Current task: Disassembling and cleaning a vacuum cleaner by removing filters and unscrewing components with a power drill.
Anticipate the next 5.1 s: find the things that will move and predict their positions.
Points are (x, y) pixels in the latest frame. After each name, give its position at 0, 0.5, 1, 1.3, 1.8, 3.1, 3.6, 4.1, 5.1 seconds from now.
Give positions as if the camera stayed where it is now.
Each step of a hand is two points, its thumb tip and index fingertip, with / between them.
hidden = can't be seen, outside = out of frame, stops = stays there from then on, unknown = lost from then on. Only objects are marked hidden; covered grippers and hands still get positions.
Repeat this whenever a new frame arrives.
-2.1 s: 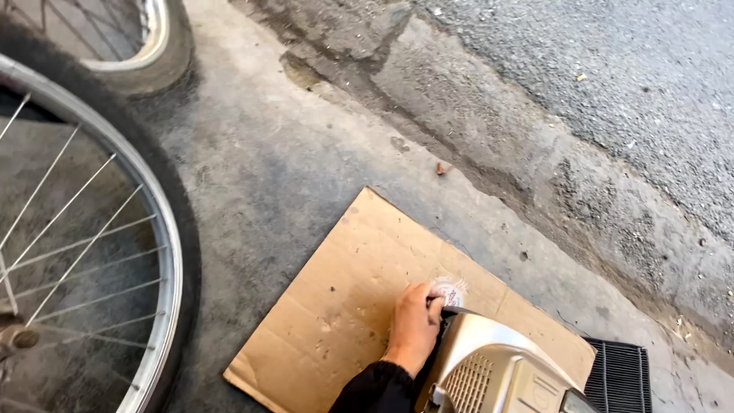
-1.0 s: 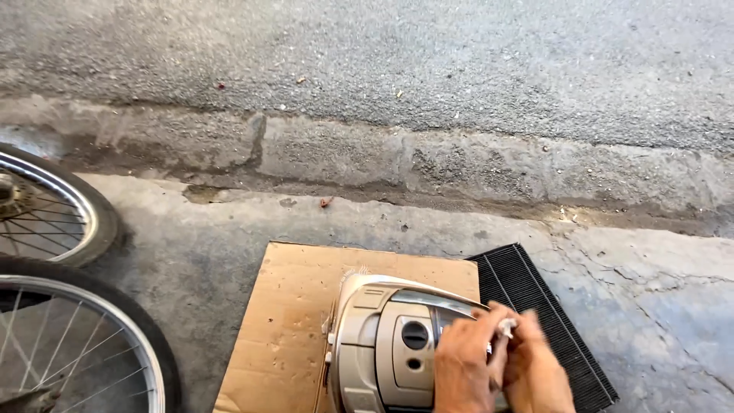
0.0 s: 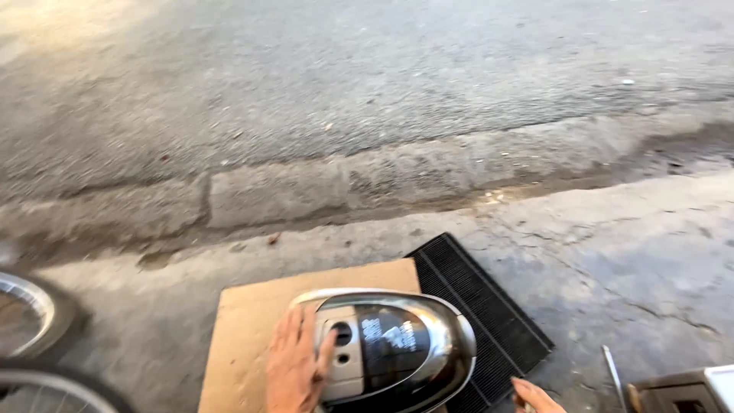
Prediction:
champagne Hitachi canister vacuum cleaner: (378, 350) (378, 350) (378, 350) (378, 345) (378, 339) (375, 331) (375, 331) (375, 331) (375, 360)
right hand: (514, 375)/(510, 370) (493, 332)/(483, 314) (477, 327)/(461, 314) (478, 328)/(457, 318) (479, 330)/(458, 319) (517, 345)/(516, 335) outside (617, 398)/(588, 371) (468, 309)/(452, 315)

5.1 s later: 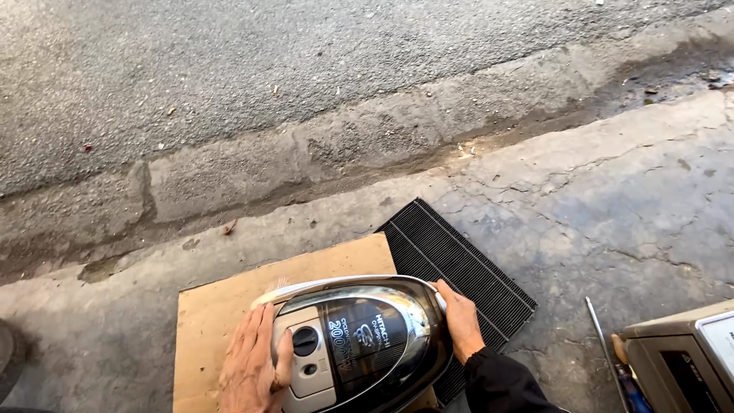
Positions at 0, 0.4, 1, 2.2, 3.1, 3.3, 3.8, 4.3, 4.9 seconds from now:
left hand: (285, 336)/(269, 304) (286, 337)/(268, 306) (286, 337)/(266, 306) (285, 339)/(260, 304) outside/(213, 410) outside (276, 369)/(271, 350) (353, 410)/(348, 373) (284, 385)/(276, 362)
right hand: (438, 281)/(423, 288) (437, 281)/(421, 287) (440, 282)/(421, 289) (498, 309)/(486, 312) unknown

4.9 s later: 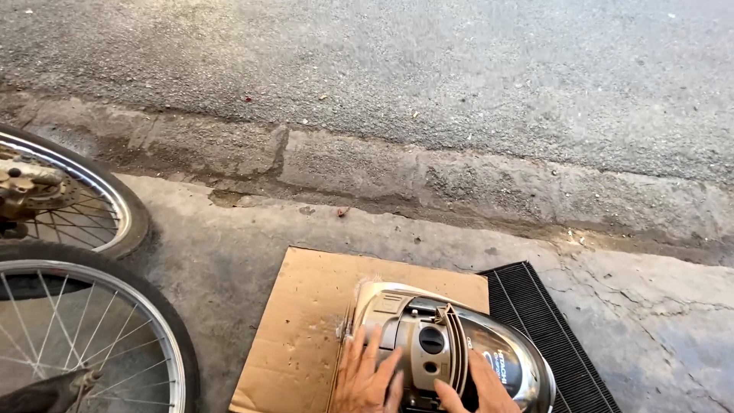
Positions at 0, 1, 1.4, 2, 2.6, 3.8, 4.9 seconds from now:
champagne Hitachi canister vacuum cleaner: (445, 356) (445, 356) (445, 356) (445, 356) (445, 356) (445, 356) (484, 370)
smoky transparent vacuum lid: (502, 367) (502, 367) (502, 367) (502, 367) (508, 386) (495, 383) (534, 379)
left hand: (401, 371)/(398, 347) (391, 334)/(389, 308) (398, 349)/(368, 307) (406, 348)/(362, 310) (402, 349)/(360, 312) (405, 350)/(364, 314) (386, 344)/(360, 316)
right hand: (439, 383)/(460, 342) (430, 386)/(433, 369) (413, 371)/(409, 355) (523, 406)/(532, 376) (548, 363)/(552, 373) (557, 374)/(552, 382) (627, 355)/(629, 390)

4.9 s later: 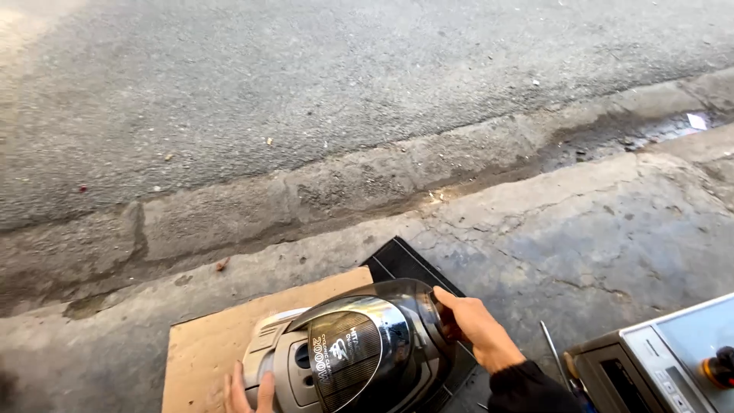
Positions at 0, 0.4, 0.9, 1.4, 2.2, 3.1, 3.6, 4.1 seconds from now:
champagne Hitachi canister vacuum cleaner: (344, 356) outside outside outside (335, 385) (310, 390) (332, 401) (331, 401)
smoky transparent vacuum lid: (373, 344) (335, 345) (261, 358) (234, 367) (229, 368) (187, 376) (164, 381) (159, 381)
left hand: (268, 375)/(237, 361) (326, 401)/(296, 340) outside/(220, 362) outside/(168, 384) outside unknown
right hand: (433, 289)/(440, 315) (365, 326)/(346, 326) (255, 377)/(239, 360) (333, 397)/(324, 385) (426, 387)/(430, 375) outside (417, 383)/(417, 372) (416, 386)/(406, 394)

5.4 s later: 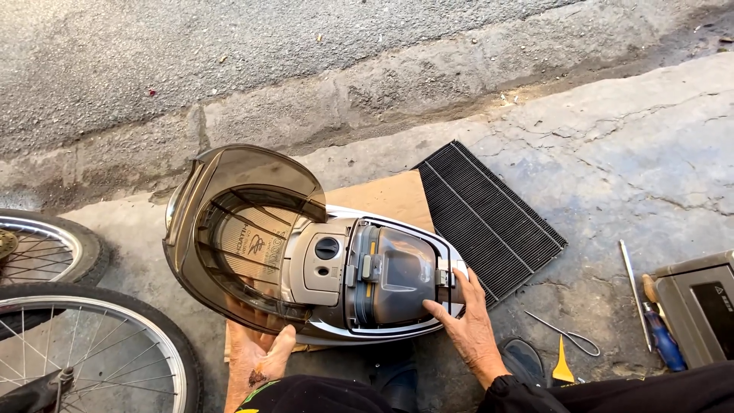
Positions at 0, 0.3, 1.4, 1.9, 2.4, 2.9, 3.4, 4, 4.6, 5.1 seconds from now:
champagne Hitachi canister vacuum cleaner: (353, 275) (352, 276) (355, 258) (343, 240) (328, 219) (320, 227) (328, 230) (365, 244) (347, 254) (345, 252)
smoky transparent vacuum lid: (243, 239) (242, 239) (243, 234) (239, 229) (236, 224) stops
left hand: (290, 328)/(238, 281) (291, 328)/(235, 283) (301, 339)/(271, 312) unknown
right hand: (428, 304)/(455, 268) (424, 317)/(455, 268) (447, 306)/(456, 268) (470, 269)/(466, 256) (450, 274)/(453, 264) (434, 268)/(451, 258) (443, 269)/(440, 258) (448, 270)/(453, 258) stops

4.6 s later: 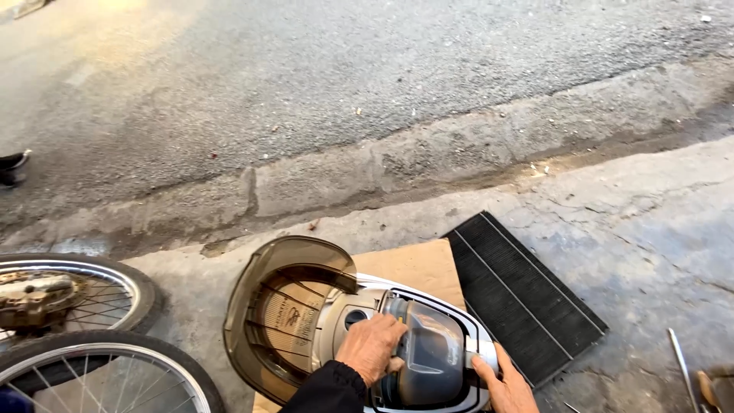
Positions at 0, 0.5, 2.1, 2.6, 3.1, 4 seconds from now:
champagne Hitachi canister vacuum cleaner: (378, 346) (377, 346) (362, 340) hidden hidden hidden
clear gray dust container: (427, 353) (427, 354) (565, 327) (691, 283) (683, 266) (662, 316)
left hand: (395, 364)/(395, 341) (396, 361)/(393, 340) (544, 372)/(553, 314) (630, 291)/(576, 213) (618, 247)/(595, 236) (613, 255)/(591, 235)

